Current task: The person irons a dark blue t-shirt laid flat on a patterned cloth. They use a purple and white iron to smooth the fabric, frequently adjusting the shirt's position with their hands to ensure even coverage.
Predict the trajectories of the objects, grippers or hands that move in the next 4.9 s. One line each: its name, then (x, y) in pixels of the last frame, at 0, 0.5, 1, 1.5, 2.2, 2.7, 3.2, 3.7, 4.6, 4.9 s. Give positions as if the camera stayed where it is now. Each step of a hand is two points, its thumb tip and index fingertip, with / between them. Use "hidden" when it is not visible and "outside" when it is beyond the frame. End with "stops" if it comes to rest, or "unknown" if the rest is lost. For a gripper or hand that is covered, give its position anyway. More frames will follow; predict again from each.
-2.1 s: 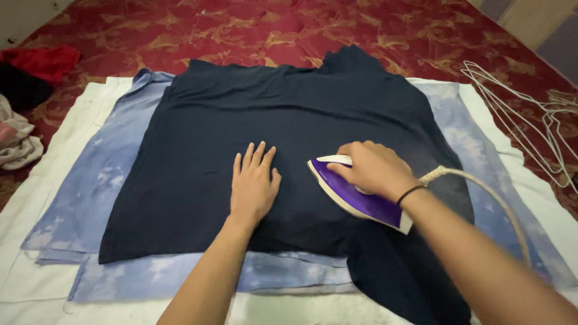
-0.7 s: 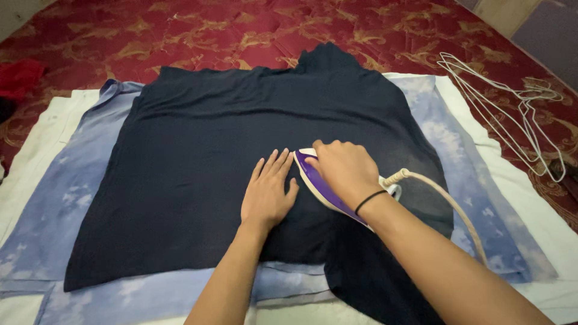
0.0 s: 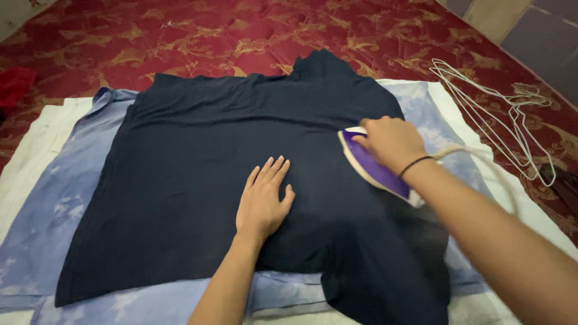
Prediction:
purple and white iron: (377, 165) (464, 115) (485, 109) (489, 106) (483, 112) stops
dark blue t-shirt: (266, 179) (266, 179) (266, 179) (266, 179) (266, 179) (266, 179) (271, 183) (274, 184) (271, 209) (281, 217)
left hand: (289, 188)/(285, 161) (288, 186)/(284, 161) (287, 187)/(283, 162) (285, 187)/(284, 163) (284, 187)/(280, 160) (267, 192)/(257, 162) (111, 240)/(77, 225) (99, 254)/(99, 266) (49, 311)/(53, 324) outside
right hand: (354, 141)/(369, 134) (464, 92)/(489, 88) (497, 113)/(522, 104) (494, 121)/(517, 115) (278, 187)/(282, 156) (395, 176)/(406, 151) (414, 251)/(454, 224) (453, 277)/(445, 270) (513, 277)/(498, 268) (515, 285)/(501, 278)

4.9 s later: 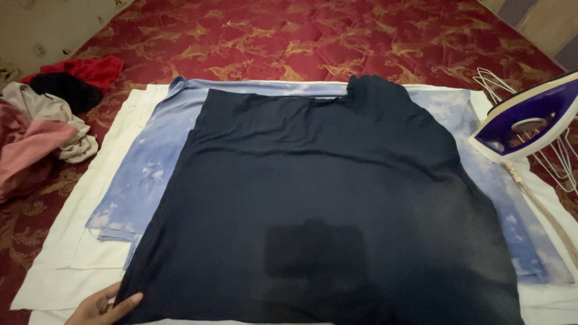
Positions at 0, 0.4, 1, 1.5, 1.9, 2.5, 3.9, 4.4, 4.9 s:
purple and white iron: (527, 120) (527, 120) (527, 120) (527, 120) (527, 120) (527, 120) (527, 120) (508, 107) (464, 200)
dark blue t-shirt: (318, 200) (321, 203) (328, 197) (322, 185) (313, 186) (312, 184) (304, 187) stops
left hand: (137, 293)/(137, 283) (128, 308)/(107, 308) (195, 142)/(202, 140) (175, 130)/(182, 130) (183, 124)/(192, 127) (180, 122)/(185, 119) (372, 190)/(369, 163) (402, 187)/(399, 164) (403, 185)/(393, 156)
right hand: (541, 286)/(527, 279) (539, 272)/(526, 269) (456, 144)/(448, 149) (464, 131)/(456, 137) (421, 131)/(420, 130) (425, 123)/(423, 117) (518, 157)/(547, 150) (514, 113)/(527, 110) (440, 169)/(449, 160)

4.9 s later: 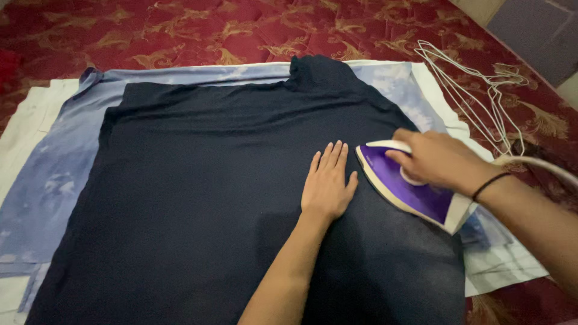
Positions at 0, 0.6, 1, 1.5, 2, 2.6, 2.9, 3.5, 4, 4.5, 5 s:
purple and white iron: (415, 183) (395, 142) (415, 163) (416, 178) (406, 149) (408, 169) (396, 162) (395, 145) (388, 156) (389, 143) (383, 135)
dark blue t-shirt: (253, 191) (253, 191) (253, 191) (253, 191) (253, 191) (253, 191) (253, 191) (253, 191) (253, 191) (253, 191) (256, 168)
left hand: (356, 175)/(344, 144) (351, 174)/(343, 146) (355, 174)/(346, 144) (368, 180)/(350, 147) (364, 178)/(347, 146) (337, 167)/(330, 138) (316, 156)/(309, 128) (316, 154)/(308, 128) (317, 155)/(308, 127) (273, 108)/(273, 106) (256, 76)/(261, 77)
right hand: (388, 154)/(398, 144) (382, 115)/(395, 111) (392, 133)/(399, 131) (400, 147)/(415, 145) (393, 120)/(404, 118) (381, 148)/(393, 145) (375, 139)/(394, 135) (370, 123)/(383, 124) (362, 138)/(378, 135) (364, 119)/(378, 118) (363, 120)/(376, 113)

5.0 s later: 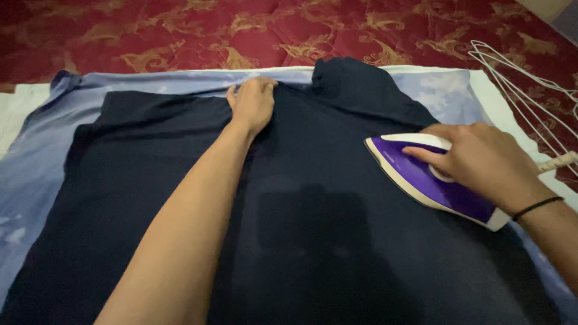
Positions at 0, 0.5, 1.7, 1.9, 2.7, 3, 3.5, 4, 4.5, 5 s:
purple and white iron: (437, 178) (432, 171) (394, 187) (404, 185) (385, 204) (388, 194) (388, 225) (369, 190) (383, 216) (364, 207)
dark blue t-shirt: (266, 204) (277, 228) stops
left hand: (270, 86)/(276, 87) (327, 138)/(327, 119) (333, 211)/(322, 173) (333, 213)/(322, 174) (333, 211)/(321, 174) (332, 211)/(319, 173) (332, 211)/(317, 170) (328, 208)/(314, 171) (309, 213)/(300, 175) (295, 214)/(288, 177)
right hand: (411, 156)/(426, 145) (403, 141)/(423, 139) (369, 157)/(392, 146) (370, 156)/(388, 156) (360, 175)/(383, 157) (357, 165)/(374, 163) (356, 201)/(377, 187) (341, 160)/(367, 151) (343, 192)/(370, 197) (336, 179)/(363, 164)

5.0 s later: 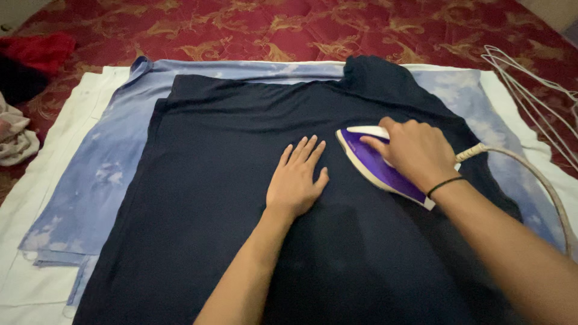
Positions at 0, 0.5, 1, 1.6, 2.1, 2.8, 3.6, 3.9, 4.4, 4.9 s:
purple and white iron: (385, 165) (381, 154) (377, 178) (370, 155) (367, 171) (372, 158) (354, 149) (366, 160) (355, 166) (362, 155)
left hand: (325, 170)/(321, 141) (323, 170)/(318, 140) (324, 170)/(316, 140) (323, 171)/(317, 141) (323, 168)/(314, 139) (320, 166)/(309, 132) (317, 165)/(307, 131) (316, 166)/(305, 129) (314, 162)/(301, 127) (315, 161)/(304, 126)
right hand: (363, 140)/(386, 131) (352, 130)/(369, 131) (350, 157)/(371, 146) (346, 129)/(362, 124) (342, 149)/(363, 138) (341, 138)/(357, 138) (332, 124)/(346, 120) (335, 137)/(349, 141) (330, 143)/(352, 136) (335, 138)/(361, 130)

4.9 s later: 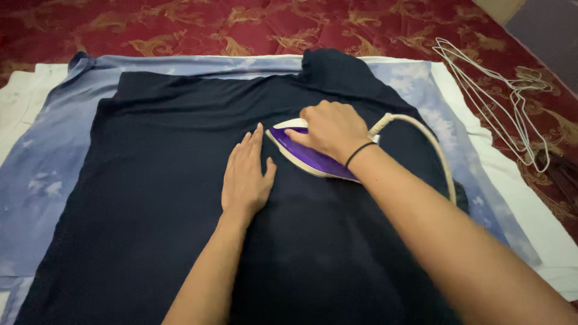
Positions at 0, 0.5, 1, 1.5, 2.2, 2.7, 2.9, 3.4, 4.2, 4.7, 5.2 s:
purple and white iron: (315, 151) (393, 139) (411, 165) (397, 146) (408, 154) (405, 142) (401, 136) (435, 173) (441, 165) (423, 162) (362, 154)
left hand: (270, 159)/(257, 125) (271, 158)/(262, 129) (285, 160)/(279, 131) (340, 150)/(338, 121) (342, 148)/(336, 117) (340, 148)/(334, 117) (337, 148)/(331, 118) (359, 170)/(352, 137) (381, 189)/(379, 156) (301, 161)/(297, 130) (280, 156)/(274, 127)
right hand: (287, 135)/(313, 126) (364, 121)/(392, 119) (379, 148)/(406, 150) (376, 123)/(406, 123) (380, 130)/(407, 139) (383, 118)/(415, 120) (378, 109)/(409, 114) (404, 137)/(438, 142) (413, 138)/(434, 142) (388, 145)/(411, 138) (333, 138)/(358, 133)

